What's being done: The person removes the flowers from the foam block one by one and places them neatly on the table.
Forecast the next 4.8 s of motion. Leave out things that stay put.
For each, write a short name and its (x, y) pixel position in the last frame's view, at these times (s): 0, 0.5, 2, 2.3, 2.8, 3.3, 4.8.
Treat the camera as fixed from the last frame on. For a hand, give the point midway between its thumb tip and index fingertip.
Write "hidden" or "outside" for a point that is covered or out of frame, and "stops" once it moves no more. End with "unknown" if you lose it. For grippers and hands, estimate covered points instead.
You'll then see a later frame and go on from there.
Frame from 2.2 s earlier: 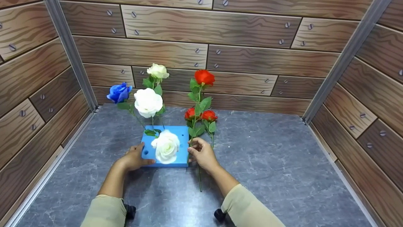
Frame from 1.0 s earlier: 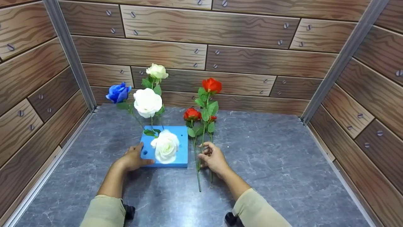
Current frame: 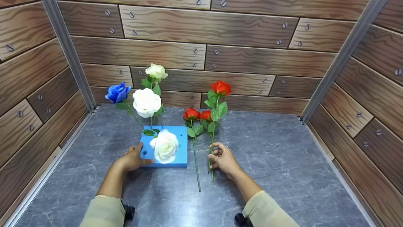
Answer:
red rose: (215, 120) (218, 121) (223, 136) stops
right hand: (215, 154) (220, 155) (229, 162) (229, 162) (229, 163) (229, 161) (198, 148)

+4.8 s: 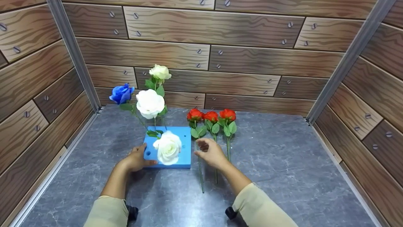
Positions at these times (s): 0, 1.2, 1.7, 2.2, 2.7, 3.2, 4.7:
white rose with round bloom: (153, 113) (153, 113) (153, 113) (153, 113) (152, 115) (152, 116) (184, 100)
right hand: (201, 149) (182, 138) (180, 134) (178, 131) (174, 132) (173, 133) (178, 129)

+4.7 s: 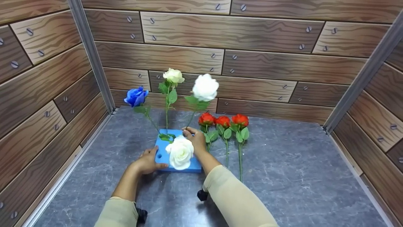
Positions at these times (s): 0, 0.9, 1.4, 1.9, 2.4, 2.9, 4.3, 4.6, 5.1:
white rose with round bloom: (197, 105) (205, 102) (207, 107) (210, 113) (214, 118) (218, 122) (238, 128) (245, 130) (256, 136)
right hand: (190, 133) (199, 135) (203, 138) (209, 142) (214, 147) (217, 151) (239, 155) (246, 158) (257, 162)

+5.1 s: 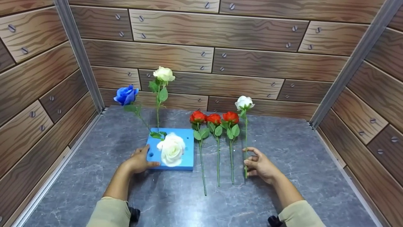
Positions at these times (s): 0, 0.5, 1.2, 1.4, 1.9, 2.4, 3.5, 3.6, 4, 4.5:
white rose with round bloom: (246, 132) (253, 139) (250, 144) stops
right hand: (248, 158) (256, 162) (258, 164) (257, 164) (257, 166) (257, 167) (249, 159) (246, 158) (226, 158) (202, 157)

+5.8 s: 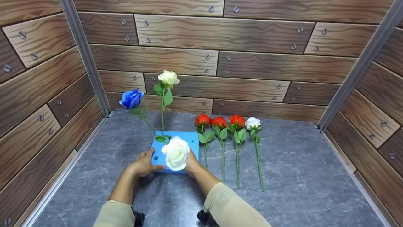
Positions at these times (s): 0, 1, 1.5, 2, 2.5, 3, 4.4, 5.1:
white rose with open bloom: (174, 151) (174, 155) (179, 149) (184, 142) (194, 129) (197, 117) (193, 117) (203, 121)

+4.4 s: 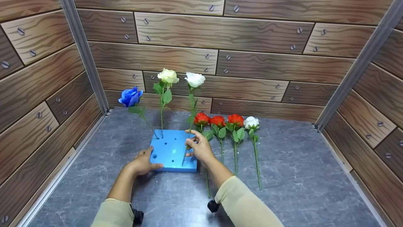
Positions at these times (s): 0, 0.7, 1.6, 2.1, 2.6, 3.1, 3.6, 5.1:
white rose with open bloom: (192, 115) (202, 120) (217, 124) (228, 128) (237, 131) (246, 131) (252, 134) (274, 145)
right hand: (192, 138) (203, 142) (218, 145) (228, 150) (237, 151) (245, 151) (253, 153) (276, 161)

